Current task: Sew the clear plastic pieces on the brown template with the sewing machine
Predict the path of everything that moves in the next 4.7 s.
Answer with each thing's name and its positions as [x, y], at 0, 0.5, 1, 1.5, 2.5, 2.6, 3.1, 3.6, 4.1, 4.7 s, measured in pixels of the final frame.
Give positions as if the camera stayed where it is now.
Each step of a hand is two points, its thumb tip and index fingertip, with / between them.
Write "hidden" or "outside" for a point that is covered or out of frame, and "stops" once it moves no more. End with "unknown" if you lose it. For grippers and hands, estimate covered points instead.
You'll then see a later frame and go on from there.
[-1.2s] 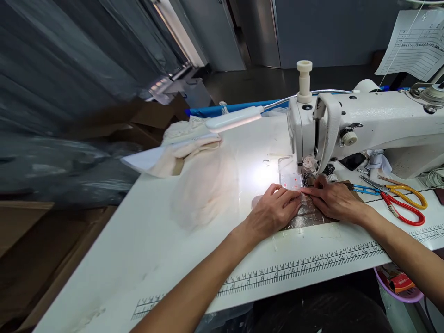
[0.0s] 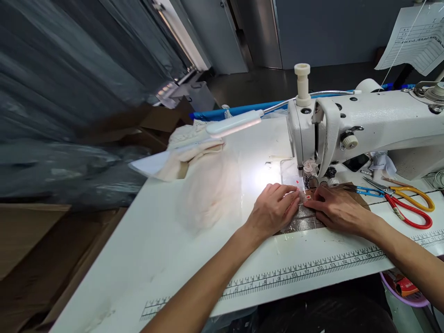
translucent round piece: [293, 194] [294, 193] [295, 190] [295, 189] [294, 188] [294, 190] [294, 191] [295, 190] [295, 189] [294, 185]
left hand: [298, 196]/[300, 195] [300, 200]/[303, 192] [304, 193]/[305, 186] [303, 195]/[303, 189] [303, 193]/[303, 187] [300, 192]/[300, 192] [300, 209]/[303, 208] [301, 208]/[304, 209] [302, 208]/[305, 208] [301, 213]/[303, 212]

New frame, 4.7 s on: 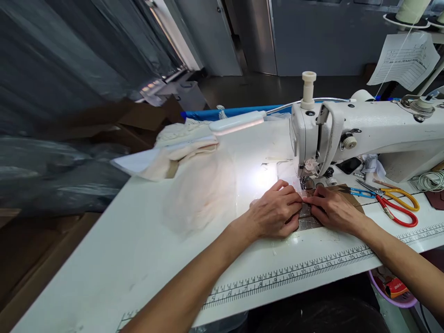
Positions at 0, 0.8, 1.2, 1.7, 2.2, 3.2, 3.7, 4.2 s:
translucent round piece: [291, 186] [289, 184] [289, 182] [288, 178] [287, 175] [285, 171] [284, 173] [285, 163]
left hand: [298, 212]/[299, 213] [296, 211]/[301, 206] [297, 208]/[302, 199] [300, 205]/[298, 195] [302, 204]/[296, 193] [301, 196]/[298, 175] [288, 183]/[287, 174] [290, 166]/[293, 165]
right hand: [312, 204]/[301, 201] [312, 203]/[302, 198] [311, 202]/[304, 199] [310, 200]/[303, 195] [319, 183]/[318, 181] [329, 193]/[321, 185] [327, 197]/[317, 187] [327, 200]/[317, 186]

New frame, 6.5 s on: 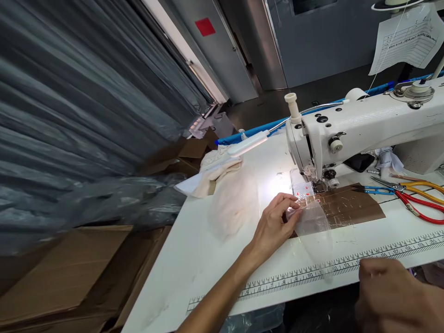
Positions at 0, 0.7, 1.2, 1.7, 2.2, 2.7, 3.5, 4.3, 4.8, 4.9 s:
translucent round piece: [314, 229] [295, 218] [311, 214] [313, 212] [312, 214] [295, 209] [304, 202] stops
left hand: [299, 210]/[300, 213] [278, 210]/[279, 200] [309, 199]/[313, 200] [318, 200]/[320, 205] [310, 201]/[314, 197] [306, 183]/[303, 186] [314, 213]/[314, 214] [312, 211]/[315, 213] [313, 214]/[313, 212] [315, 223]/[311, 206]

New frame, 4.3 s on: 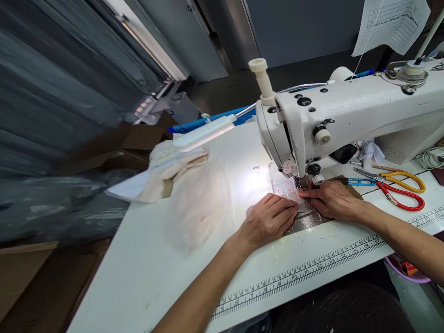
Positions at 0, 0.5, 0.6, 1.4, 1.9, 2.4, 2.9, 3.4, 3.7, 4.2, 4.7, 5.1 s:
translucent round piece: [286, 199] [284, 201] [283, 200] [284, 198] [286, 195] [285, 192] stops
left hand: [295, 210]/[298, 212] [297, 213]/[297, 210] [299, 223]/[294, 205] [291, 215]/[291, 199] [297, 204]/[294, 194] [292, 198]/[292, 186] [292, 199]/[295, 187] [293, 200]/[294, 184] [295, 215]/[293, 213] [296, 221]/[298, 213] [293, 207]/[295, 213] [294, 216]/[296, 214]
right hand: [310, 197]/[297, 194] [312, 208]/[298, 209] [312, 208]/[298, 209] [313, 207]/[297, 209] [311, 206]/[296, 208] [308, 202]/[296, 199] stops

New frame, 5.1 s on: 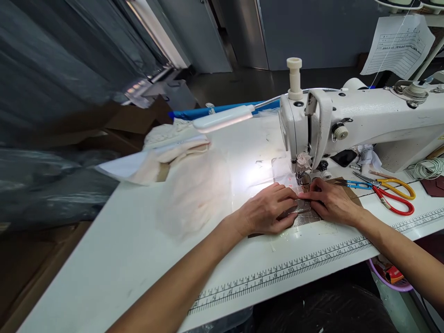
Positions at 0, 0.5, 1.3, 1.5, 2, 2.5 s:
translucent round piece: [287, 185] [287, 186] [285, 179] [284, 177] [283, 173] [281, 170]
right hand: [310, 199]/[296, 196] [310, 199]/[296, 196] [308, 197]/[297, 193] [308, 197]/[297, 193] [309, 195]/[299, 189] [314, 177]/[314, 179]

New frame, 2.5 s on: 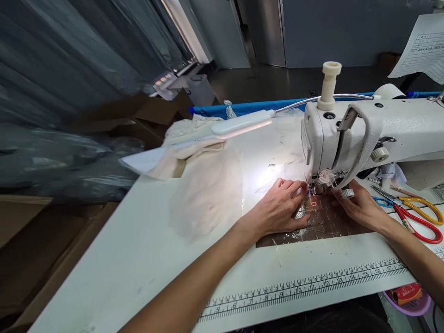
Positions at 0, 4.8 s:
left hand: [309, 214]/[306, 194] [294, 204]/[287, 207]

